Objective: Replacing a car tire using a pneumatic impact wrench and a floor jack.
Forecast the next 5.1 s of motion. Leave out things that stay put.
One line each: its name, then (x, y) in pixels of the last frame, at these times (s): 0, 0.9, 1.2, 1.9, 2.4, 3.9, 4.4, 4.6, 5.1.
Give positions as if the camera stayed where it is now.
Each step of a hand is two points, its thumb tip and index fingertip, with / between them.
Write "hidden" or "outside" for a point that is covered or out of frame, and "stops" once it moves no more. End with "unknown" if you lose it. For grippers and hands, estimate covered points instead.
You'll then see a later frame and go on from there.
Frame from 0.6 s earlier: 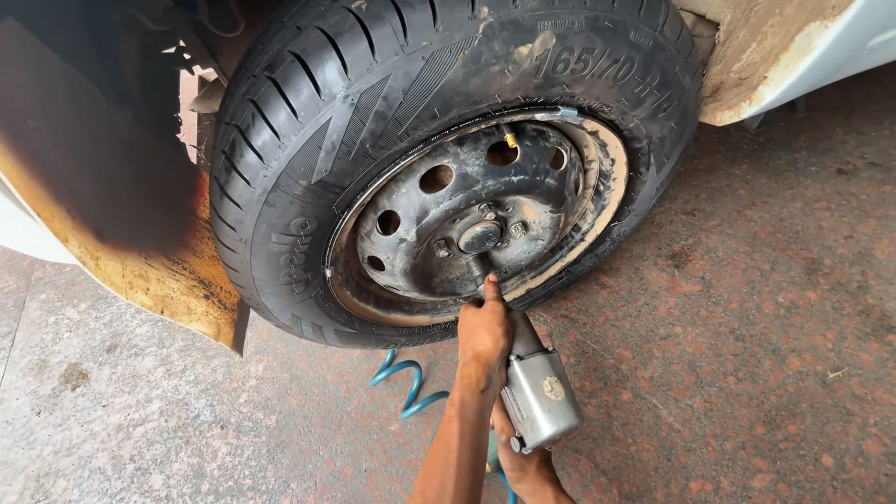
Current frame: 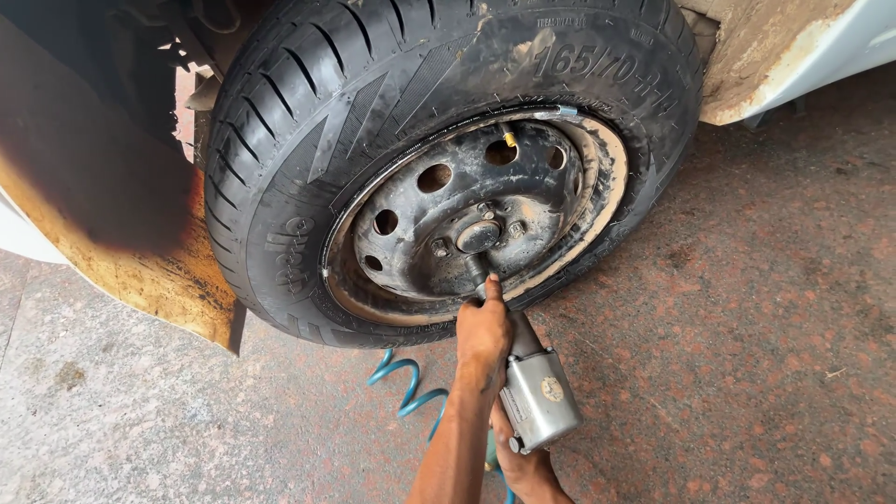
silver pneumatic impact wrench with blue coiled hose: (533, 385) (498, 383) (510, 370) (546, 383) (567, 338) (598, 349) (599, 351) (576, 380) (544, 374)
left hand: (491, 273)/(505, 308) (437, 260)/(459, 280) (455, 244)/(474, 280) (481, 242)/(499, 284) (510, 204)/(526, 238) (545, 230)/(552, 256) (550, 239)/(560, 263) (518, 266)/(523, 296) (495, 261)/(509, 298)
right hand: (491, 410)/(494, 404) (465, 408)/(454, 390) (465, 388)/(473, 395) (491, 386)/(493, 403) (521, 353)/(527, 356) (551, 370)/(551, 371) (547, 370)/(548, 384) (532, 401)/(533, 420) (495, 394)/(500, 396)

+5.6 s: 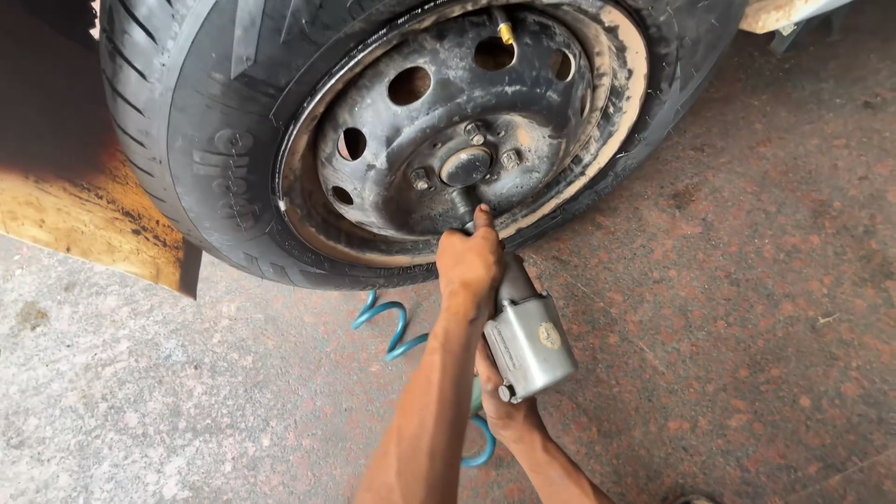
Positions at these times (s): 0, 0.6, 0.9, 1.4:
silver pneumatic impact wrench with blue coiled hose: (524, 335) (513, 356) (339, 484) outside
left hand: (485, 207)/(487, 247) (482, 217)/(487, 240) (436, 366)/(440, 370) outside/(173, 497)
right hand: (478, 349)/(480, 340) (459, 367)/(449, 379) (343, 485)/(344, 470) (354, 445)/(352, 416)

